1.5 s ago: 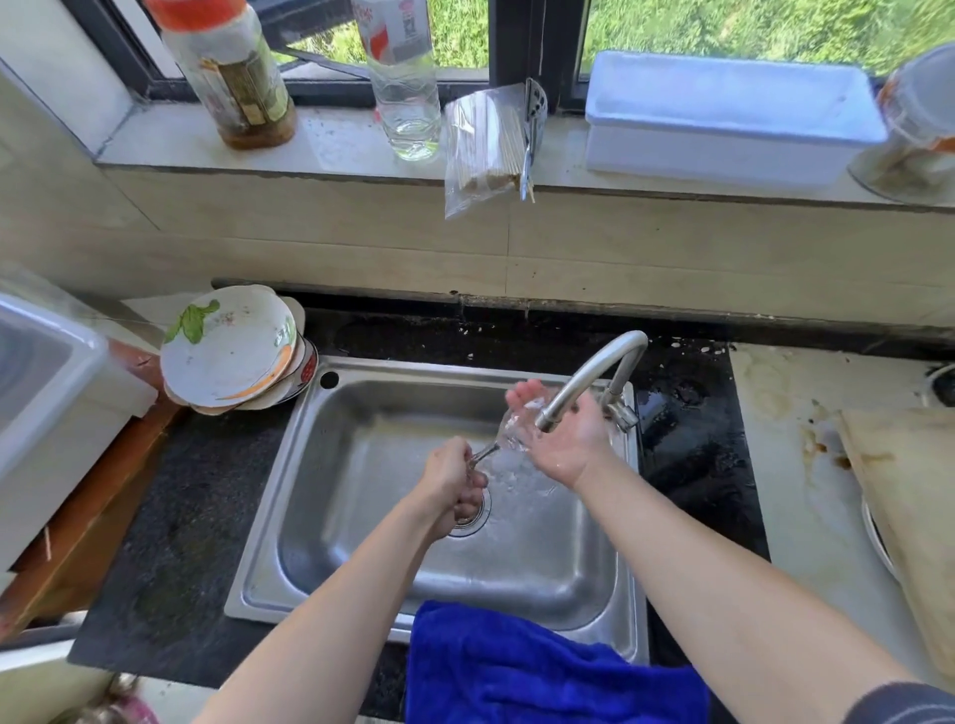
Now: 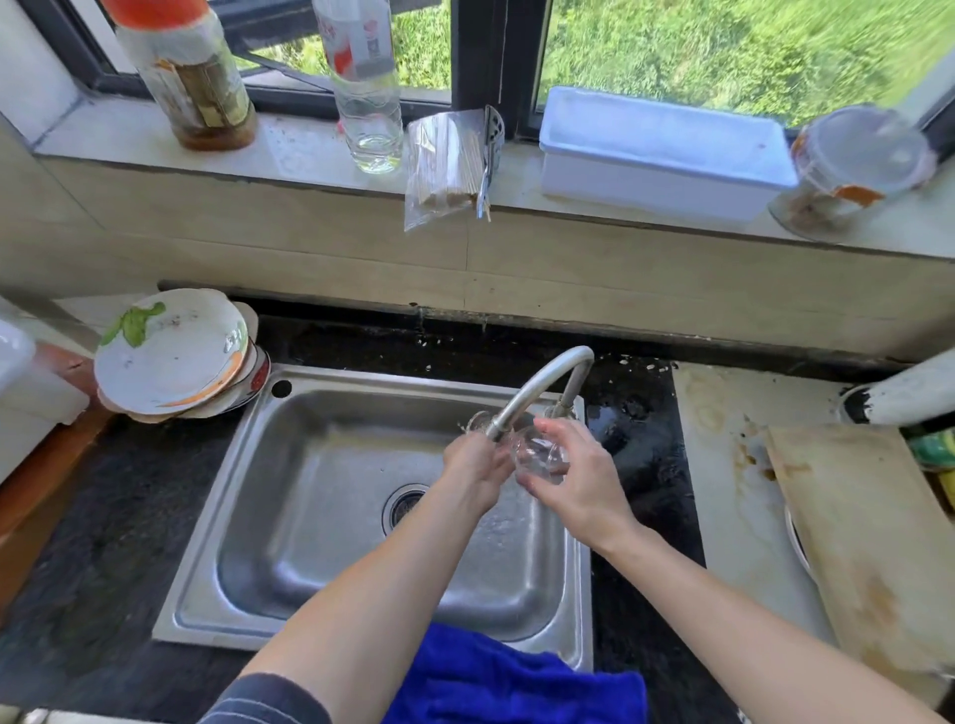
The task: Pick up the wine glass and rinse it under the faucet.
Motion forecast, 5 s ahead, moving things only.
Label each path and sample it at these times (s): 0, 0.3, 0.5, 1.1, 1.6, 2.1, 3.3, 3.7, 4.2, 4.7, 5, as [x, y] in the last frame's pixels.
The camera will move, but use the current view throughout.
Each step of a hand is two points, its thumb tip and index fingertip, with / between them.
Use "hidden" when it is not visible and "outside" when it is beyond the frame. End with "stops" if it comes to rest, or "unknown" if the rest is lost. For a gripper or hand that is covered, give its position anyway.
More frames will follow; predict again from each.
clear wine glass: [525, 448] [510, 462] [507, 472] [528, 459] [534, 481] [531, 464] [466, 464] [525, 462] [508, 474] [495, 480] [490, 494]
left hand: [493, 445]/[504, 437] [489, 448]/[488, 444] [492, 449]/[479, 439] [488, 459]/[496, 416] [485, 445]/[496, 452] [518, 442]/[527, 424] [444, 483]/[448, 486] [506, 447]/[495, 435] [498, 460]/[495, 448] [482, 463]/[478, 447] [472, 467]/[470, 446]
right hand: [517, 475]/[529, 421] [513, 493]/[516, 436] [508, 496]/[500, 441] [541, 445]/[551, 441] [549, 452]/[543, 462] [544, 456]/[532, 481] [456, 465]/[470, 426] [526, 494]/[531, 446] [565, 433]/[565, 433] [577, 427]/[579, 417] [487, 532]/[483, 468]

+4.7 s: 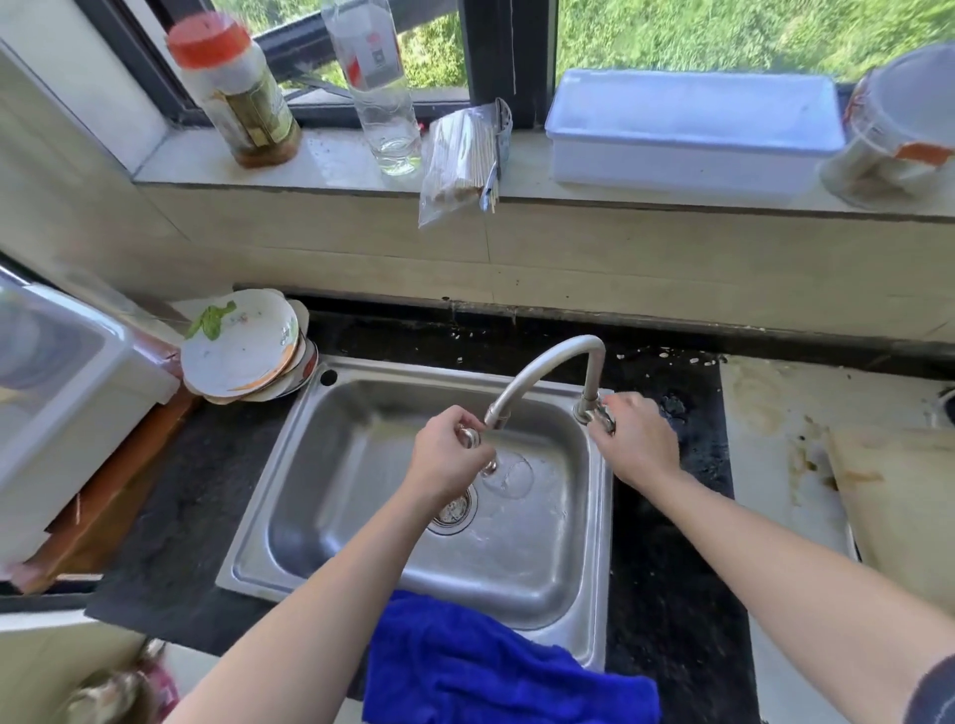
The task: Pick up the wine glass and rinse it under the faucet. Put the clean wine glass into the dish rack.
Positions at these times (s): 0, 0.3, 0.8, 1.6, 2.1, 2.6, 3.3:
clear wine glass: [498, 467] [495, 482] [527, 486] hidden hidden hidden hidden
left hand: [486, 450]/[482, 435] [476, 453]/[475, 433] [433, 461]/[430, 448] outside unknown
right hand: [596, 420]/[601, 410] [489, 517]/[494, 457] [512, 502]/[516, 511] unknown

